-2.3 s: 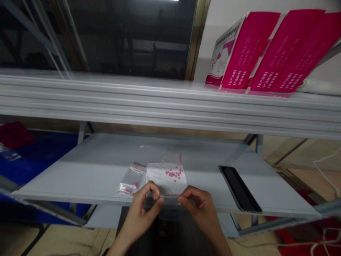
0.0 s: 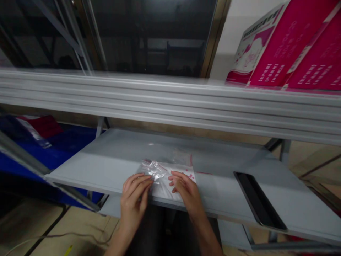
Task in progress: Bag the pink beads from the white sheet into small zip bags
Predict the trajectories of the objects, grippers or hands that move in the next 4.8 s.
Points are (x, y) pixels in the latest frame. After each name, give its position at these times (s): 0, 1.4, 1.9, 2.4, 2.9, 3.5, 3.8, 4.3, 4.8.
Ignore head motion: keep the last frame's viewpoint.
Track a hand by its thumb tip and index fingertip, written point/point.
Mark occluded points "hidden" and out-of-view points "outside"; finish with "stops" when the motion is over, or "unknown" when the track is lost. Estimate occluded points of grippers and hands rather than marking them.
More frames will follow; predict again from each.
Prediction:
small clear zip bag with pink beads: (158, 174) (179, 216) (181, 224) (176, 215) (171, 215) (178, 227) (170, 195) (167, 178) (170, 173)
left hand: (147, 184)/(153, 181) (172, 225)/(172, 239) (188, 246)/(187, 206) (182, 221)/(180, 202) (176, 231)/(180, 205) (175, 221)/(184, 208) (176, 208)/(171, 186) (172, 182)/(171, 171) (172, 179)/(172, 170)
right hand: (172, 178)/(170, 173) (181, 224)/(185, 237) (188, 224)/(192, 233) (180, 229)/(177, 212) (187, 228)/(176, 217) (189, 208)/(179, 210) (190, 201)/(185, 192) (183, 208)/(182, 193) (175, 211)/(172, 200)

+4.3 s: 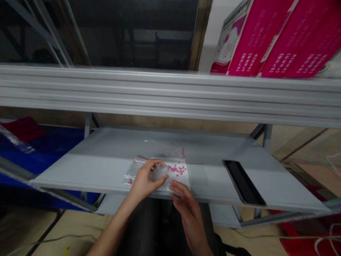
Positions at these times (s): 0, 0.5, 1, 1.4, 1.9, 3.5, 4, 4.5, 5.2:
small clear zip bag with pink beads: (159, 171) (162, 167) (163, 168) (164, 168) (163, 168) hidden (161, 167) (170, 188) (174, 198)
right hand: (174, 198)/(173, 185) (167, 201)/(164, 192) (166, 202)/(162, 194) (169, 195)/(169, 174) (170, 186)/(165, 168) (146, 161)/(139, 164) (176, 145)/(169, 143) (176, 183)/(177, 193) (185, 192)/(181, 184)

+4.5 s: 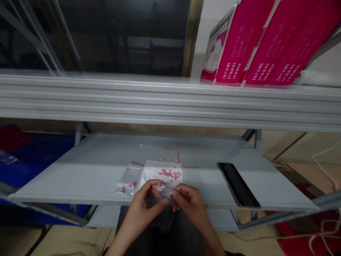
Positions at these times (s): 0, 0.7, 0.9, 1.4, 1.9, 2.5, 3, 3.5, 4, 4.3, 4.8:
small clear zip bag with pink beads: (165, 195) (169, 206) (172, 204) (172, 213) (178, 202) (198, 179) stops
small clear zip bag with pink beads: (129, 178) (129, 178) (129, 178) (129, 178) (129, 178) (131, 175) (147, 190) (161, 217) (160, 220) (162, 217) (161, 221)
left hand: (165, 196)/(162, 185) (161, 200)/(161, 209) (165, 205)/(169, 211) (165, 208)/(171, 213) (165, 201)/(169, 202) (130, 182)/(131, 179) (131, 199)/(142, 199) (155, 211)/(153, 218) (162, 215)/(162, 234) (156, 217)/(154, 232) (168, 225)/(169, 204)
right hand: (171, 190)/(172, 200) (180, 199)/(176, 190) (172, 204)/(170, 201) (178, 199)/(176, 210) (187, 190)/(181, 192) (177, 175)/(172, 172) (165, 188)/(164, 190) (158, 222)/(165, 225) (161, 222)/(166, 229) (173, 216)/(177, 226) (177, 214)/(178, 221)

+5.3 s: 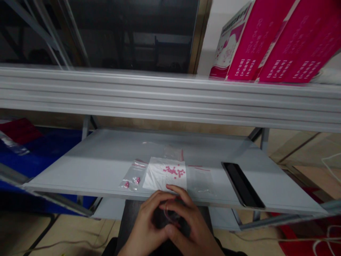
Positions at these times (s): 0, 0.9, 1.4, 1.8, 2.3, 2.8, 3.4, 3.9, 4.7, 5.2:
small clear zip bag with pink beads: (168, 214) (157, 177) (161, 174) (161, 173) (161, 172) (161, 172) (157, 173) (170, 187) (173, 211) (177, 224)
left hand: (175, 222)/(176, 201) (161, 181)/(160, 171) (163, 177)/(159, 170) (163, 177)/(159, 169) (163, 177)/(159, 170) (162, 176)/(158, 169) (162, 177)/(156, 166) (168, 192)/(163, 180) (163, 204)/(163, 212) (171, 215)/(173, 225)
right hand: (170, 228)/(161, 212) (166, 210)/(162, 189) (159, 209)/(149, 187) (158, 206)/(151, 185) (158, 199)/(153, 184) (160, 195)/(156, 183) (160, 202)/(158, 187) (180, 183)/(176, 190) (182, 209)/(178, 205) (181, 214)/(176, 221)

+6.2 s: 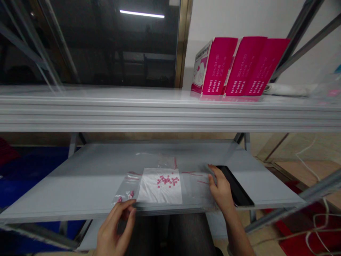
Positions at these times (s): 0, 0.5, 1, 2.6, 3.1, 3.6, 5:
small clear zip bag with pink beads: (201, 186) (194, 185) stops
small clear zip bag with pink beads: (131, 187) (131, 187) (131, 187) hidden hidden (167, 244) (163, 255)
left hand: (135, 211)/(135, 202) (142, 216)/(144, 208) (132, 217)/(133, 209) unknown
right hand: (208, 174)/(205, 167) (206, 184)/(199, 179) (195, 167)/(188, 163) unknown

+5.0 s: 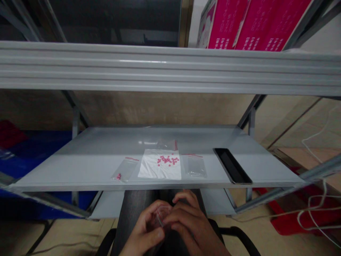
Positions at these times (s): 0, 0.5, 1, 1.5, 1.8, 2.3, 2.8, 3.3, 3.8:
small clear zip bag with pink beads: (160, 217) (143, 184) (149, 156) (151, 155) (152, 156) (154, 156) (152, 156) (162, 181) (166, 198)
left hand: (161, 234)/(170, 210) (148, 187)/(150, 174) (150, 160)/(156, 152) (150, 161)/(157, 152) (150, 162)/(157, 153) (151, 162)/(159, 154) (150, 161)/(156, 152) (169, 187)/(160, 164) (160, 183)/(158, 191)
right hand: (172, 224)/(160, 225) (144, 233)/(149, 188) (138, 186)/(143, 165) (144, 178)/(145, 162) (149, 179)/(147, 165) (145, 185)/(143, 173) (146, 192)/(143, 176) (166, 179)/(163, 180) (173, 184)/(171, 186)

